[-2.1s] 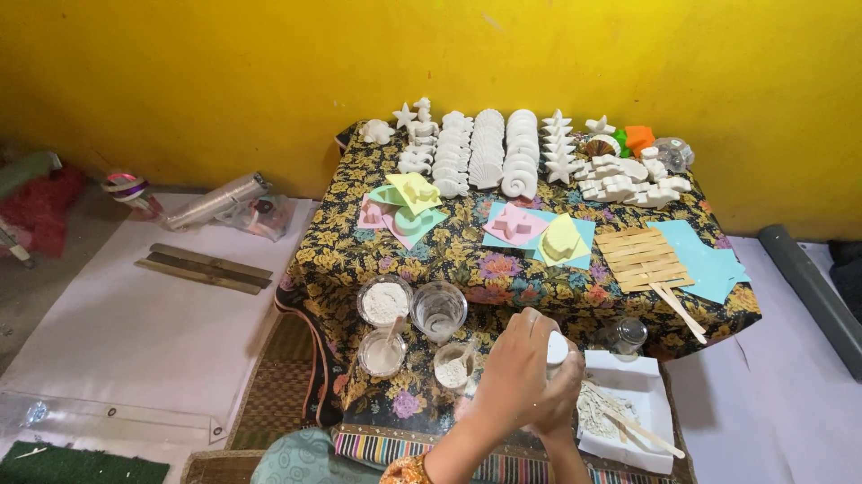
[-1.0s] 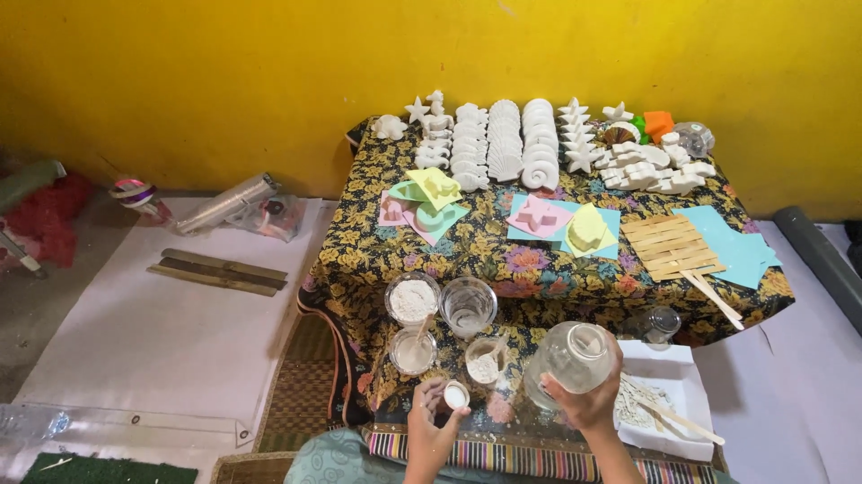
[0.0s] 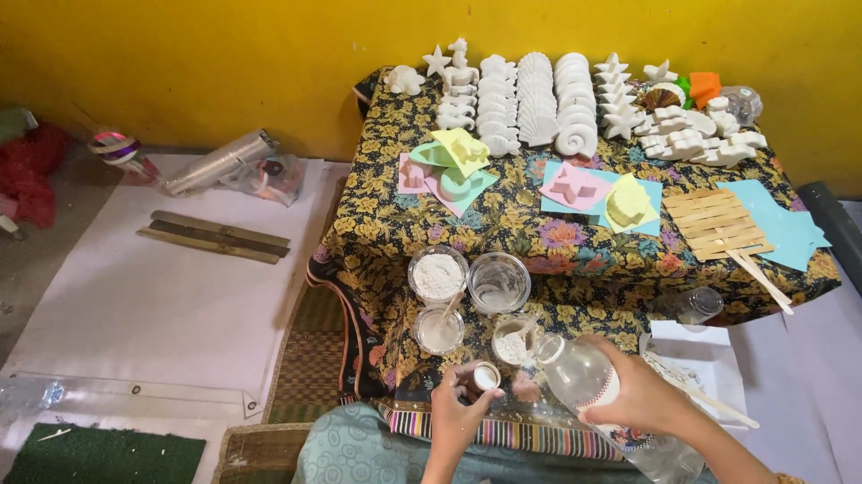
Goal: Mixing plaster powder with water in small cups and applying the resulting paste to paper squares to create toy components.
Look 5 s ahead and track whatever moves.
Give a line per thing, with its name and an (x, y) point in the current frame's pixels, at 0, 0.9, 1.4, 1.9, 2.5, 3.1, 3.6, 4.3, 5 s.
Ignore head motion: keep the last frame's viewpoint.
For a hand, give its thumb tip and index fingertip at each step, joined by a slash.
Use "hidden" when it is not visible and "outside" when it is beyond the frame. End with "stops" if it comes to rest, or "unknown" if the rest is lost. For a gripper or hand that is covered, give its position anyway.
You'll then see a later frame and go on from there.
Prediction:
white bottle cap: (486, 378) (484, 374) (485, 373) (479, 372) (478, 378) (489, 379) (486, 379) (574, 351) (599, 338)
left hand: (500, 394)/(481, 369) (500, 392)/(482, 365) (501, 392)/(482, 366) (486, 383)/(478, 357) (483, 387)/(477, 364) (495, 392)/(485, 366) (495, 389)/(485, 363) (560, 363)/(591, 344) (604, 364)/(597, 322)
right hand: (589, 420)/(583, 342) (582, 405)/(569, 336) (584, 403)/(570, 336) (589, 403)/(586, 326) (580, 417)/(572, 339) (577, 409)/(571, 333) (577, 409)/(572, 337) (583, 423)/(581, 339) (583, 419)/(594, 324)

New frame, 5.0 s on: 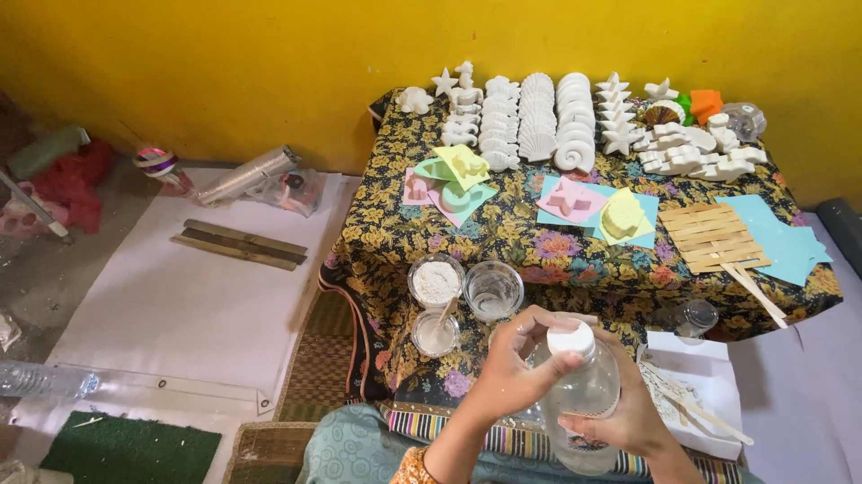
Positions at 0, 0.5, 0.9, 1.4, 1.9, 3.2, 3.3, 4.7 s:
clear plastic water bottle: (582, 401) (550, 252) (379, 163) stops
white bottle cap: (570, 339) (577, 169) (369, 95) (356, 101) stops
small clear plastic mixing cup: (501, 344) (501, 344) (501, 344) (501, 344) (511, 348) (540, 360) (538, 358) (523, 361)
wooden stirring stick: hidden hidden hidden hidden (522, 340) (556, 366) (551, 361) (530, 348)
left hand: (577, 365)/(573, 325) (494, 387)/(492, 380) (488, 375)/(483, 369) (492, 375)/(482, 356) (522, 386)/(490, 342) (559, 384)/(535, 343) (561, 381)/(535, 343) (539, 367)/(531, 340)
right hand: (569, 424)/(583, 331) (523, 276)/(570, 183) (348, 166)/(389, 104) (355, 189)/(399, 109) (530, 332)/(538, 315) (584, 369)/(567, 369) (576, 369)/(559, 366) (537, 345)/(528, 324)

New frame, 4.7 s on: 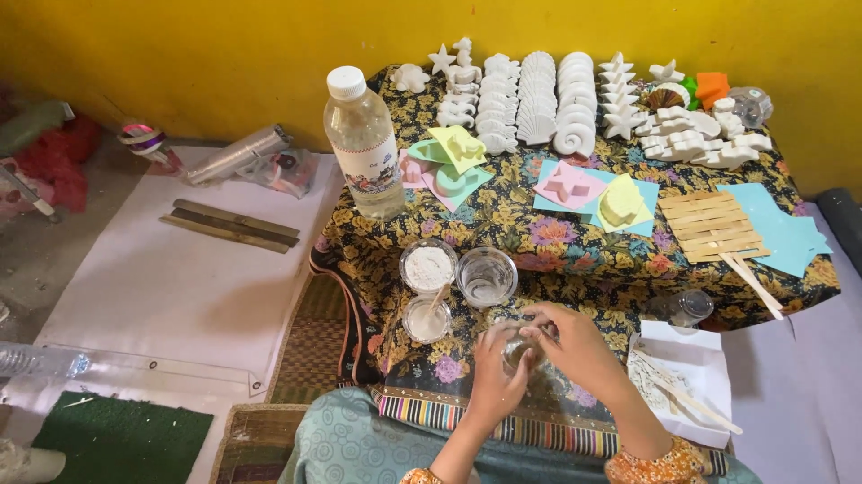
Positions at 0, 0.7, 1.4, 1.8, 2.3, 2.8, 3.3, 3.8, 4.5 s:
small clear plastic mixing cup: (516, 350) (530, 327) (530, 353) stops
wooden stirring stick: (523, 336) (543, 331) (517, 329) (526, 326) (529, 323) stops
wooden stirring stick: (435, 302) (473, 304) (521, 305) (530, 345) (532, 346) (537, 348) (541, 345) (533, 343) (537, 356)
left hand: (531, 355)/(525, 328) (530, 341)/(525, 320) (527, 327)/(528, 321) stops
right hand: (530, 334)/(522, 312) (419, 319)/(417, 301) (562, 293)/(552, 291) (553, 361)/(550, 354) (553, 352)/(543, 343) (567, 359)/(554, 348) (560, 350)/(554, 344) (553, 350)/(543, 339) (568, 359)/(560, 351)

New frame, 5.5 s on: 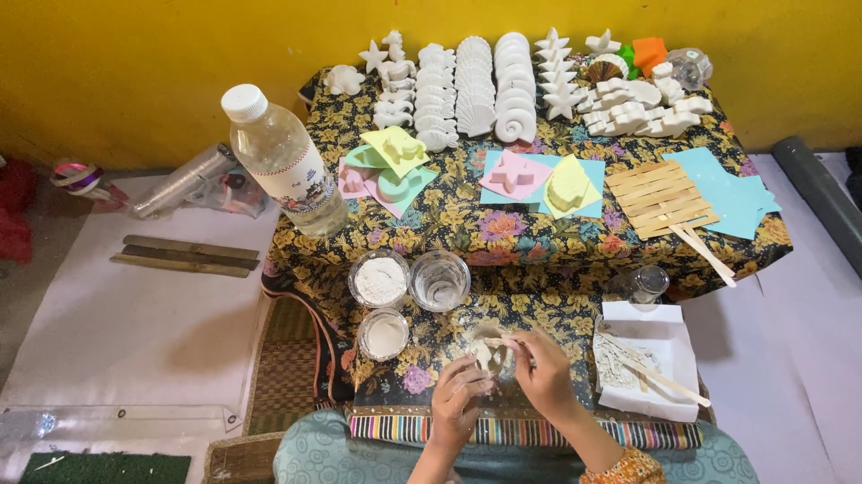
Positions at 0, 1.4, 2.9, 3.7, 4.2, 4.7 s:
small clear plastic mixing cup: (488, 351) (488, 351) (488, 351) (494, 353) (489, 348) (509, 340)
wooden stirring stick: (482, 358) (475, 346) (467, 334) (500, 341) (511, 336) (523, 330)
wooden stirring stick: (500, 342) (502, 347) (506, 363) (391, 340) (387, 349) (387, 349)
left hand: (483, 389)/(489, 386) (472, 347)/(466, 342) (472, 340)/(471, 326) (496, 372)/(491, 348) (511, 370)/(498, 338) (521, 362)/(511, 322)
right hand: (509, 346)/(507, 338) (517, 352)/(512, 344) (518, 360)/(511, 353) (390, 335)/(390, 332) (479, 338)/(479, 310) (544, 352)/(529, 338)

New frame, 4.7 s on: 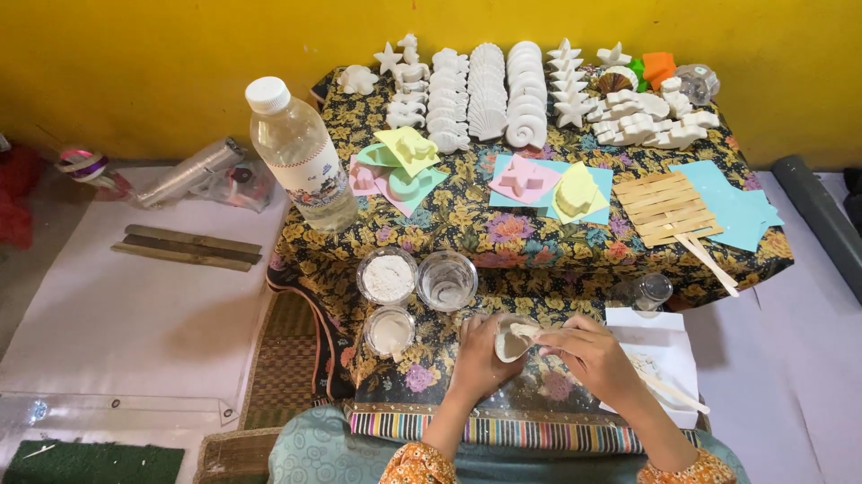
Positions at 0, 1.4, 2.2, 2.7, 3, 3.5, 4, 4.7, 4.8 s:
wooden stirring stick: (528, 331) (519, 349) (516, 334) (511, 334) (518, 329) (525, 334) (521, 340) stops
right hand: (548, 353)/(534, 338) (538, 350)/(520, 349) (534, 330)/(517, 334) (531, 330)/(513, 336) (533, 327)/(524, 340) (543, 339)/(532, 345) (537, 333)/(525, 340) (537, 337)/(526, 339) (527, 339)/(517, 342)

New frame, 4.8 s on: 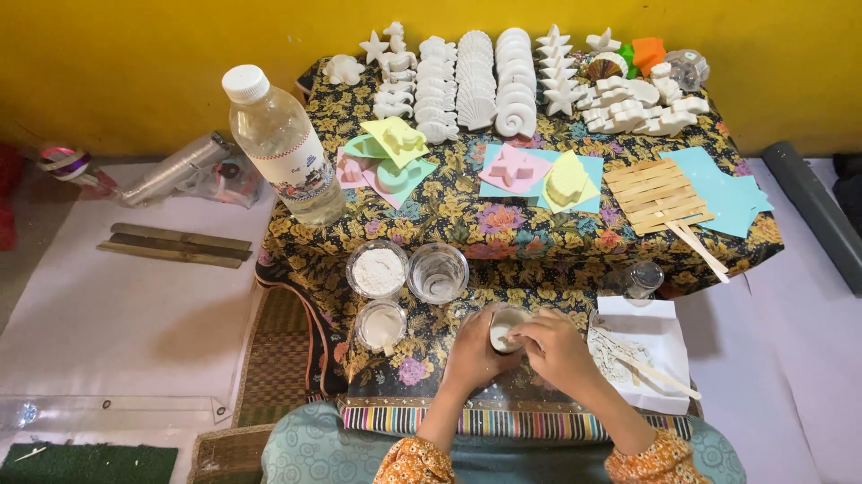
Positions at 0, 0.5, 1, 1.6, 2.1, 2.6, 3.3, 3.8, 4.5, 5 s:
wooden stirring stick: (512, 337) (519, 328) (524, 322) (515, 346) (515, 324) (516, 331) (518, 327) (519, 325) (523, 324) (504, 318)
right hand: (521, 332)/(511, 335) (525, 322)/(515, 323) (526, 318)/(520, 319) (531, 333)/(521, 347) (530, 321)/(524, 332) (531, 329)/(514, 330) (534, 323)/(515, 326) (544, 325)/(522, 336) (543, 331)/(527, 337) (521, 324)/(513, 338)

